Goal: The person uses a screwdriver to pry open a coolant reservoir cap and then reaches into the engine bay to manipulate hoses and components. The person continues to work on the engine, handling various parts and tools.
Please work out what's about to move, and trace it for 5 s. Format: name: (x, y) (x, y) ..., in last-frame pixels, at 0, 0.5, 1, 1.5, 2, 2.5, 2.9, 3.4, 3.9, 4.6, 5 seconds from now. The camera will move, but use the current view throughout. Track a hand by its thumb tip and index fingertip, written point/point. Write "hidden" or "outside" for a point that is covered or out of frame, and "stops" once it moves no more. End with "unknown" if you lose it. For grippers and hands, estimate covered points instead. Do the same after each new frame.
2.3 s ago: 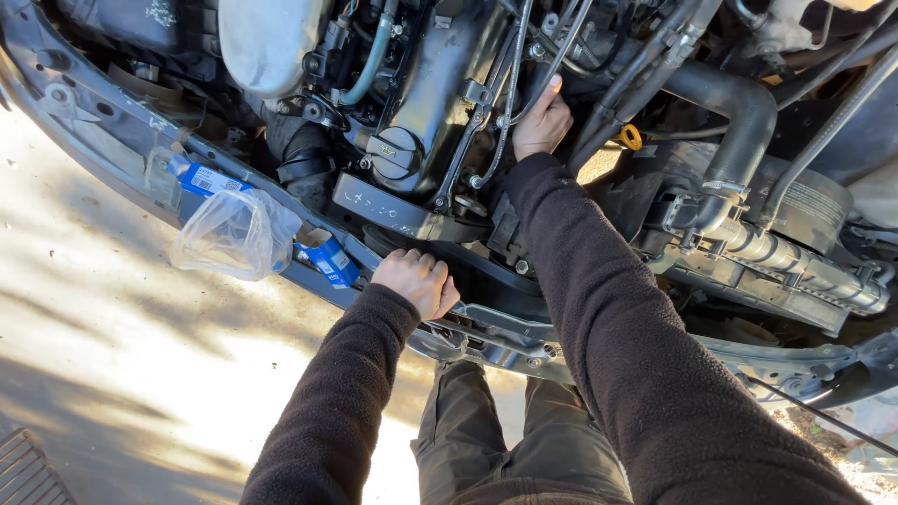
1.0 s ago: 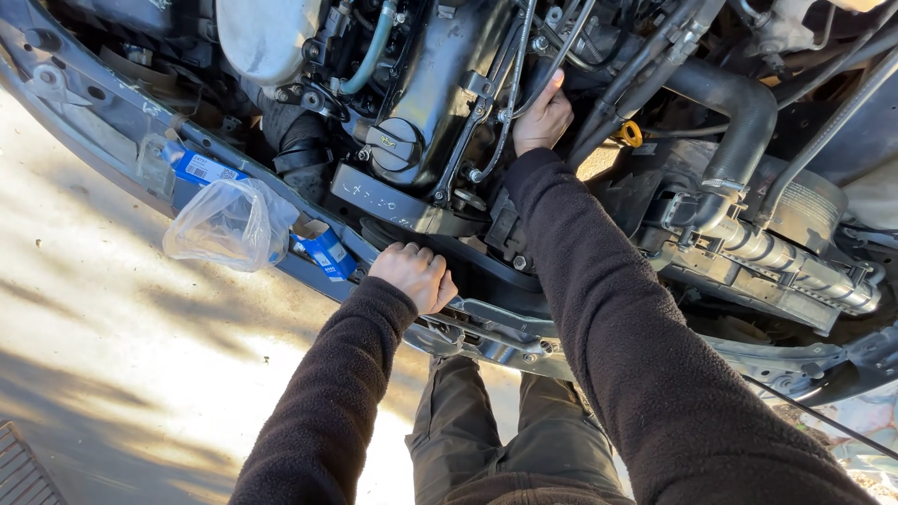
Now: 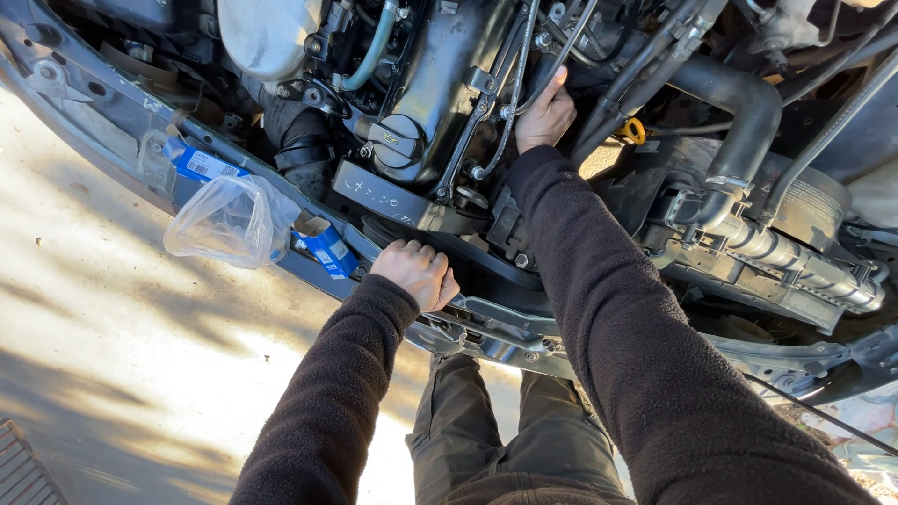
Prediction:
left hand: (448, 267)/(425, 274) (448, 267)/(425, 273) (453, 269)/(431, 269) (441, 242)/(420, 244) (451, 251)/(429, 253) (448, 259)/(426, 258) stops
right hand: (565, 67)/(538, 107) (565, 66)/(540, 106) (565, 64)/(540, 99) (517, 43)/(523, 51) (544, 58)/(550, 64) (528, 61)/(536, 69) (527, 70)/(531, 82) stops

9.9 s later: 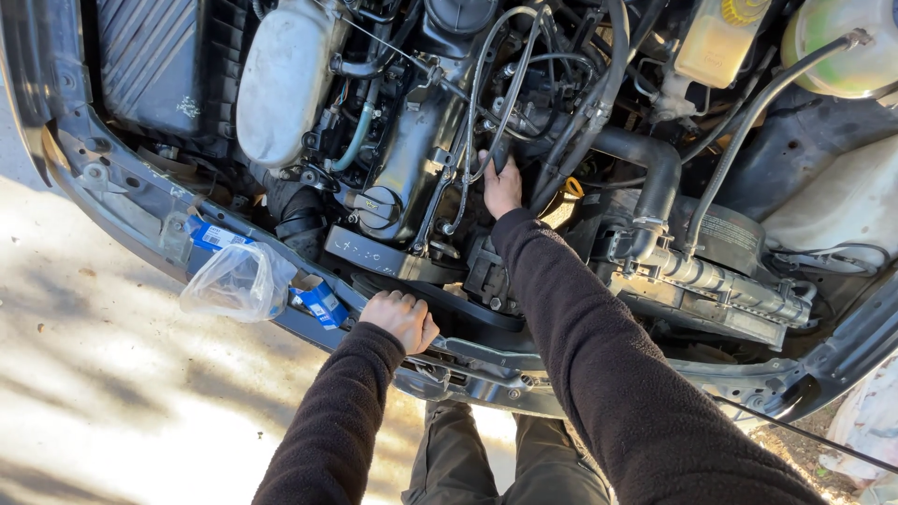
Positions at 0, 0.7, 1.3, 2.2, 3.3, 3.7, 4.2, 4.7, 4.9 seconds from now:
right hand: (484, 152)/(489, 155) (484, 152)/(487, 157) (484, 154)/(486, 155) (486, 154)/(487, 160) (600, 152)/(612, 126) (594, 140)/(605, 135) (595, 142)/(610, 139) stops

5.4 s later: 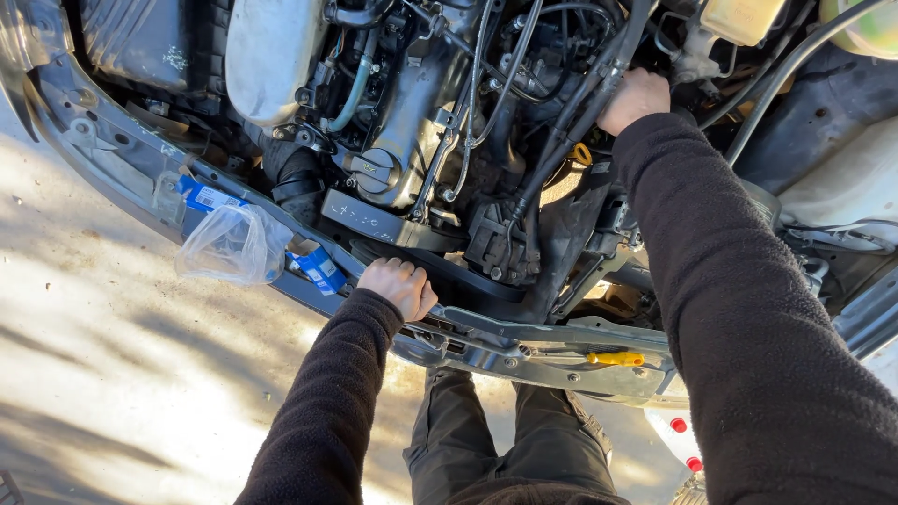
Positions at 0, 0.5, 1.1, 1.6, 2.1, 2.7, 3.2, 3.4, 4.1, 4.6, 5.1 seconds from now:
left hand: (424, 280)/(406, 288) (424, 281)/(407, 288) (423, 281)/(407, 287) (425, 281)/(408, 286) (424, 278)/(408, 285) (428, 278)/(411, 275) (412, 269)/(396, 273) (411, 265)/(393, 272) (413, 269)/(396, 272) (408, 269)/(393, 270) (422, 195)/(404, 192)
right hand: (593, 104)/(614, 105) (594, 105)/(612, 103) (589, 102)/(616, 102) (593, 98)/(615, 99) (593, 96)/(613, 97) (588, 76)/(604, 68) (583, 87)/(598, 81) (581, 89)/(596, 78) (586, 81)/(594, 75) (580, 88)/(590, 80) (579, 95)/(590, 90)

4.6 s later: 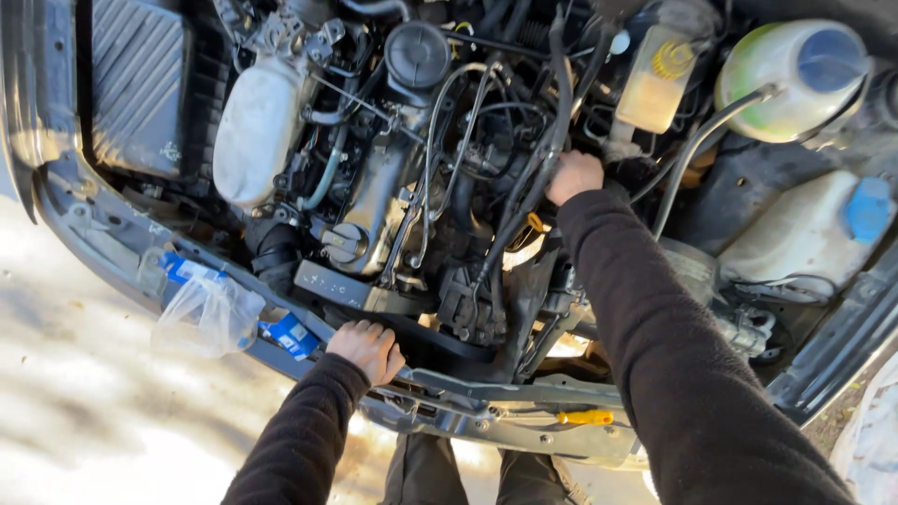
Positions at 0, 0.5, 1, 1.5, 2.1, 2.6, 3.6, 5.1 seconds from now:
left hand: (395, 348)/(381, 348) (402, 283)/(386, 282) (396, 217)/(379, 222) (401, 215)/(385, 221) (404, 216)/(384, 221) stops
right hand: (547, 177)/(555, 170) (546, 183)/(556, 178) (549, 179)/(561, 170) (556, 185)/(569, 173) (556, 185)/(566, 176) (556, 192)/(571, 173) (462, 190)/(468, 194) (461, 190)/(466, 196)

